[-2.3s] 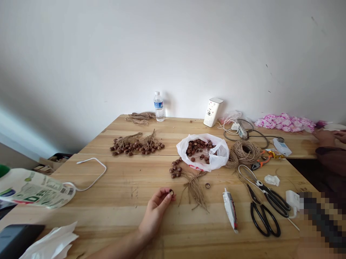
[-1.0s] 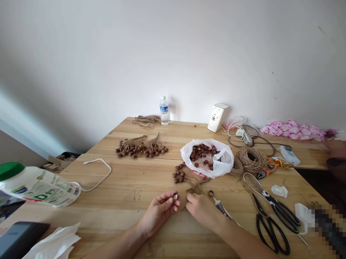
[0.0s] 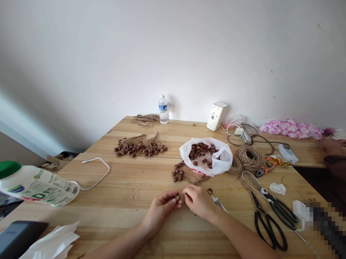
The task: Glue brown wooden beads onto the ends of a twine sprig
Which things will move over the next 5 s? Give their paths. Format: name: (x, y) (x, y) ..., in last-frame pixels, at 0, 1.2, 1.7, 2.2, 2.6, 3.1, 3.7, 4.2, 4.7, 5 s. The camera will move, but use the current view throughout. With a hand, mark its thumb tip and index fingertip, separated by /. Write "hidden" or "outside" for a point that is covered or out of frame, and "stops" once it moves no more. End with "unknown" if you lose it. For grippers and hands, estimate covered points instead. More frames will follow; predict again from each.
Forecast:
brown wooden bead shell: (210, 191) (210, 191) (210, 191) (210, 191) (210, 191) (210, 191) (210, 191) (207, 191) (194, 196) (192, 195)
glue tube: (222, 208) (222, 208) (222, 208) (222, 208) (222, 208) (225, 216) (234, 209) stops
right hand: (188, 195)/(183, 197) (184, 198)/(182, 200) (183, 198)/(182, 198) (183, 198)/(183, 198) (184, 195)/(183, 197) (217, 210)/(216, 200) (230, 202)/(230, 197) (207, 194)/(201, 192) (196, 200)/(190, 193) (193, 200)/(190, 193)

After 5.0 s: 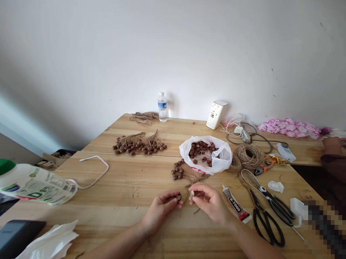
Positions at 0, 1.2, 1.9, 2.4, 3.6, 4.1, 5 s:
brown wooden bead shell: (193, 194) (181, 198) (180, 198) (179, 198) (179, 198) stops
right hand: (193, 198)/(190, 191) (184, 200)/(176, 198) (184, 198)/(177, 198) (181, 198)/(176, 199) (185, 200)/(179, 194) (185, 201)/(179, 195) (187, 197)/(181, 198)

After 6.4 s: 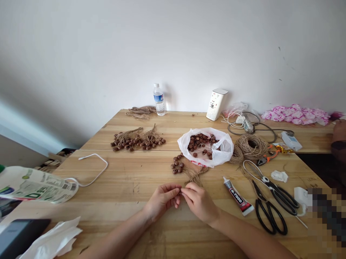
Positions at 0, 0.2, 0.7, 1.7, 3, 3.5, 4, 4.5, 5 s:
left hand: (181, 190)/(182, 189) (180, 190)/(182, 189) (180, 189)/(180, 184) (180, 194)/(177, 184) (176, 193)/(173, 182) stops
right hand: (185, 192)/(179, 194) (185, 192)/(178, 190) (188, 195)/(184, 194) (177, 243)/(181, 235) (177, 242)/(180, 235) (176, 239)/(182, 235) (177, 237)/(183, 234) (177, 236)/(182, 234) (180, 176)/(179, 176)

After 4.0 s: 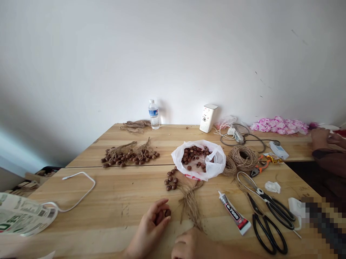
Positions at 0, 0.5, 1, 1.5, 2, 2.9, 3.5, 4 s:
twine sprig with brown beads: (183, 191) (183, 191) (183, 191) (170, 180) (171, 178) (172, 179) (170, 180) (181, 189)
right hand: outside outside (173, 192)/(172, 192) (167, 193)/(169, 186) (171, 184)/(167, 180) (168, 190)/(166, 185) (168, 184)/(167, 181) (188, 222)/(193, 233)

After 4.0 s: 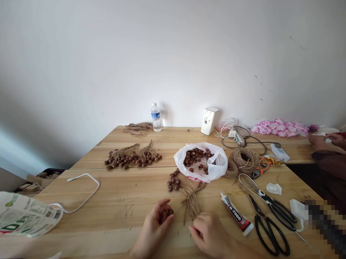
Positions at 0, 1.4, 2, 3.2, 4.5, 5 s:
twine sprig with brown beads: (184, 190) (177, 183) (177, 184) (177, 184) (183, 190) (178, 186)
right hand: (192, 223)/(197, 234) (179, 191)/(179, 187) (181, 192)/(180, 192) (179, 196)/(178, 196) (192, 175)/(184, 166) (178, 178)/(174, 175)

